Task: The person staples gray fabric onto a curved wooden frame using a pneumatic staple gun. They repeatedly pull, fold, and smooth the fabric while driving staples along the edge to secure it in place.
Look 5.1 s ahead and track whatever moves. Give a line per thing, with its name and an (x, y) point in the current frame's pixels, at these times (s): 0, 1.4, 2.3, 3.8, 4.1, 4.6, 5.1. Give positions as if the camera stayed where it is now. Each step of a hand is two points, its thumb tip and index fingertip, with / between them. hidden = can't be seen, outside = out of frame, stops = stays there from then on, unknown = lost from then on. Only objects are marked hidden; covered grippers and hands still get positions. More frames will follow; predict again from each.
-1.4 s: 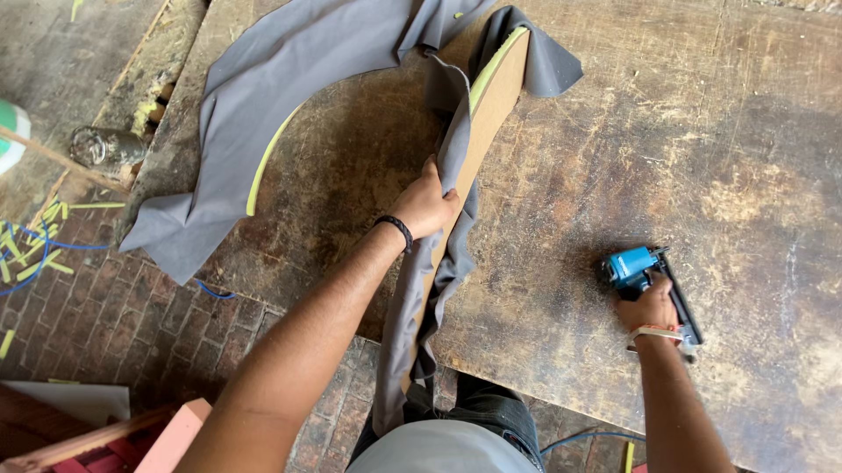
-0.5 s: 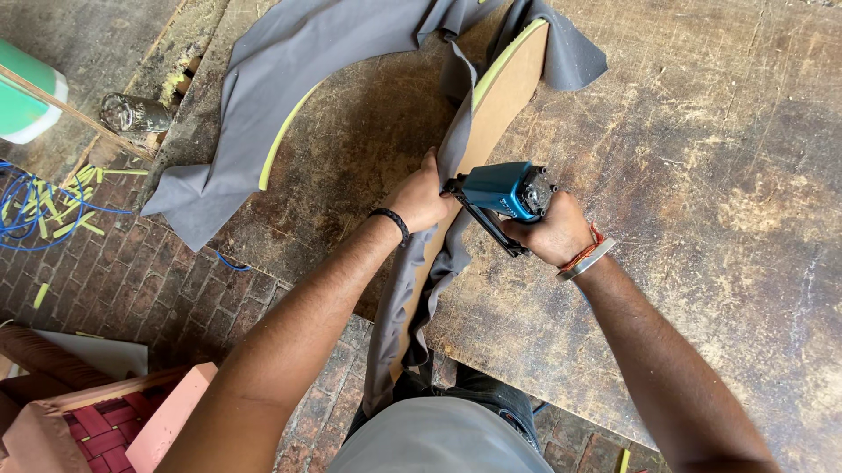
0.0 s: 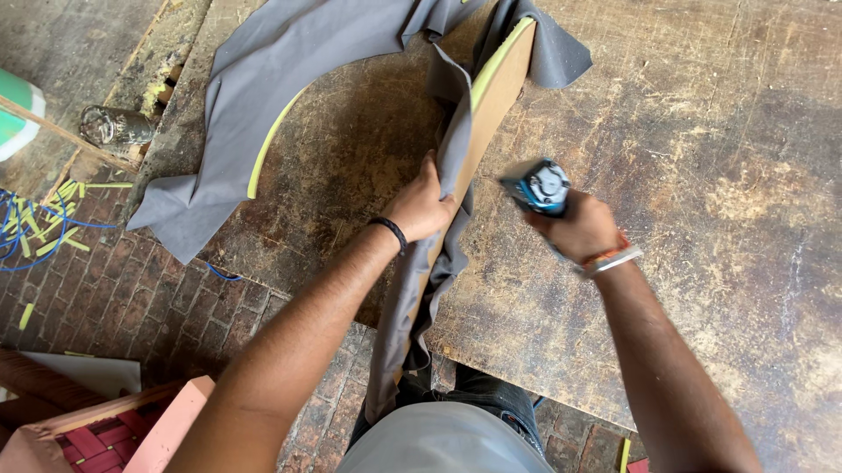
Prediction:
curved wooden frame with gray fabric: (441, 217) (509, 275) (519, 268) (563, 281) (566, 291) (564, 280) (501, 274)
blue pneumatic staple gun: (545, 194) (658, 304) (658, 304) (680, 296) (617, 253) (632, 250) (698, 316)
left hand: (449, 202)/(422, 154) (488, 271)/(483, 255) (528, 228)/(522, 247) (559, 252)/(554, 261) (563, 259)/(558, 261) (553, 248)/(554, 256) (494, 262)/(476, 243)
right hand: (528, 219)/(544, 209) (488, 277)/(504, 236) (504, 297)/(533, 256) (660, 323)/(680, 328) (604, 268)/(624, 273) (623, 269)/(638, 274) (671, 337)/(700, 296)

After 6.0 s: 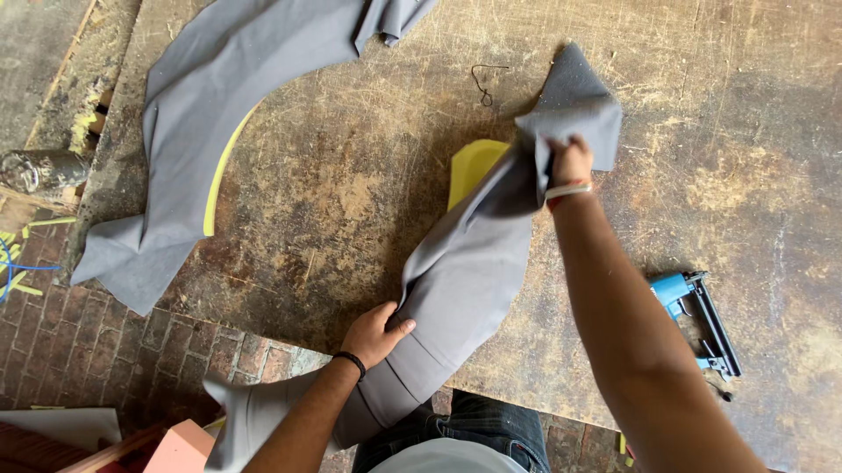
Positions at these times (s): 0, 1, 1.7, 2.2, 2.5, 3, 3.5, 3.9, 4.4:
curved wooden frame with gray fabric: (447, 302) (457, 298) (474, 278) (454, 300) (464, 295) (458, 300) (457, 305) (455, 299) (460, 293)
left hand: (413, 324)/(394, 302) (439, 185)/(443, 184) (501, 130)/(499, 86) (438, 102)/(417, 56) (442, 287)/(450, 281) (459, 283)/(472, 264) (459, 276)/(458, 274) (434, 253)/(444, 249) (479, 299)/(491, 284)
right hand: (549, 125)/(562, 117) (553, 236)/(559, 236) (618, 190)/(598, 188) (579, 247)/(575, 246) (499, 315)/(512, 302) (507, 320)/(528, 306) (504, 322)/(503, 315) (500, 326)/(505, 317) (501, 322)/(515, 309)

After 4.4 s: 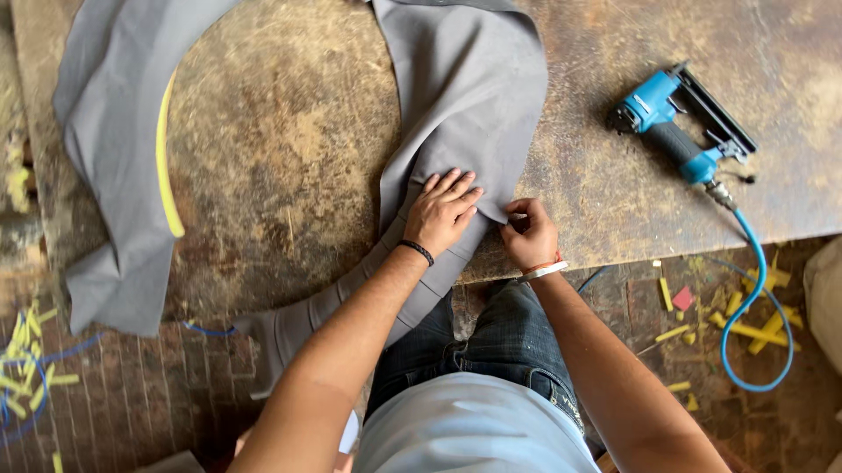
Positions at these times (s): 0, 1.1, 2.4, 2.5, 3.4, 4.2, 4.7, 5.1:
curved wooden frame with gray fabric: (454, 210) (436, 203) (371, 173) (372, 177) (389, 170) (379, 192) (421, 196) (472, 211)
blue pneumatic staple gun: (678, 125) (678, 125) (678, 125) (678, 125) (625, 112) (432, 175) (585, 140) (671, 161)
left hand: (475, 208)/(481, 188) (426, 290)/(430, 226) (359, 140)/(382, 140) (361, 150)/(374, 129) (387, 160)/(366, 116) (386, 164)/(364, 114) (435, 211)/(406, 138) (511, 242)/(487, 184)
right hand: (505, 222)/(513, 204) (479, 205)/(500, 183) (366, 157)/(379, 184) (375, 159)/(384, 185) (601, 136)/(637, 112) (444, 194)/(453, 184) (577, 166)/(598, 134) (578, 200)/(587, 168)

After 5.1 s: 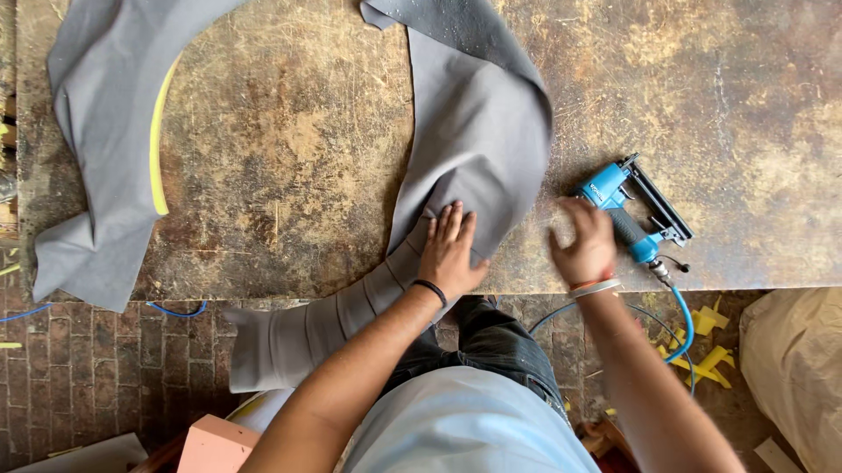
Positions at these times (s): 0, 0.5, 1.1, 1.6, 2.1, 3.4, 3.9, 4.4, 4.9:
curved wooden frame with gray fabric: (454, 226) (451, 228) (470, 216) (473, 215) (463, 232) (441, 250) (448, 242) (447, 243) (441, 241)
left hand: (486, 260)/(471, 203) (422, 192)/(414, 154) (440, 126)/(416, 111) (448, 87)/(429, 84) (426, 149)/(420, 151) (439, 221)/(429, 213) (426, 210)/(434, 187) (433, 224)/(431, 219) (427, 215)/(421, 214)
right hand: (552, 230)/(563, 202) (468, 255)/(485, 213) (523, 95)/(538, 91) (562, 102)/(575, 113) (551, 176)/(589, 155) (446, 237)/(449, 234) (472, 253)/(487, 233) (462, 245)/(467, 242) (407, 268)/(428, 220)

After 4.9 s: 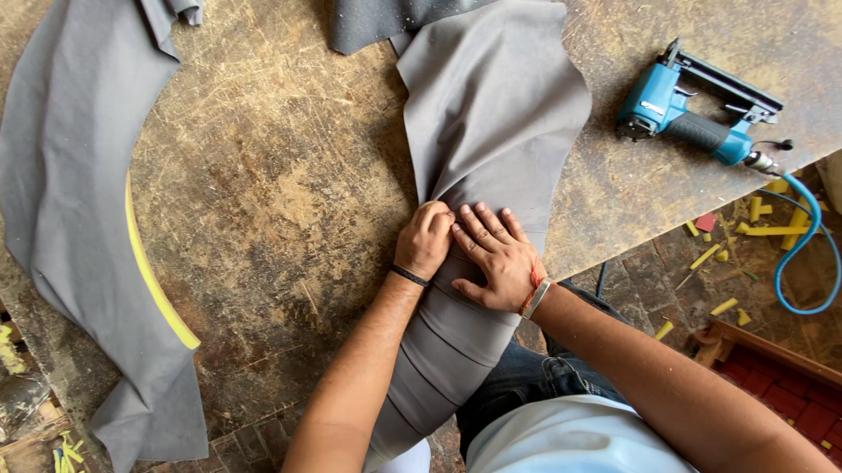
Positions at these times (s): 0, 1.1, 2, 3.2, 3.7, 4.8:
curved wooden frame with gray fabric: (480, 236) (488, 230) (472, 224) (521, 203) (516, 212) (530, 199)
left hand: (452, 215)/(446, 217) (468, 209)/(456, 218) (447, 247)/(415, 243) (493, 170)/(497, 158) (493, 193)/(500, 167) (513, 167)/(512, 164)
right hand: (459, 281)/(457, 222) (529, 232)/(525, 212) (475, 265)/(463, 196) (524, 271)/(529, 194) (523, 268)/(528, 198) (540, 219)/(535, 205)

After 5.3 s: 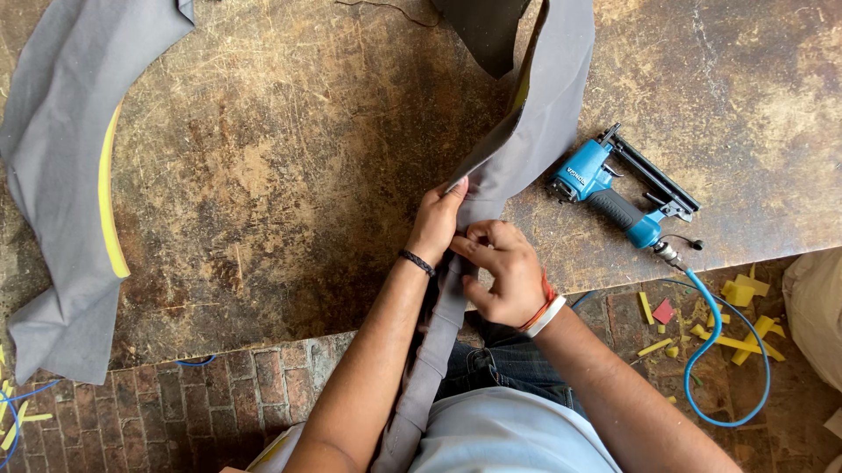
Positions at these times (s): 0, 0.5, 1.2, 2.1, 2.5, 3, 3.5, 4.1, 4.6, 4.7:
curved wooden frame with gray fabric: (474, 223) (484, 227) (515, 236) (535, 247) (531, 249) (533, 245) (530, 244) (436, 224) stops
blue pneumatic staple gun: (621, 187) (621, 187) (629, 213) (546, 195) (546, 194) (544, 193) (539, 201) (630, 153) (633, 173) (633, 173)
left hand: (463, 176)/(477, 193) (474, 191)/(476, 189) (516, 187)/(508, 189) (522, 194)/(519, 195) (521, 192)/(519, 193) (522, 190)/(520, 195) (520, 184)/(516, 187) (397, 187)/(400, 197) (408, 223)/(396, 216) (404, 231)/(397, 224)
right hand: (478, 285)/(459, 248) (500, 211)/(506, 191) (625, 242)/(638, 215) (552, 212)/(568, 209) (551, 212)/(571, 208) (546, 209)/(572, 205) (548, 215)/(570, 214) (629, 192)/(643, 142) (505, 112)/(498, 126) (487, 82)/(490, 77)

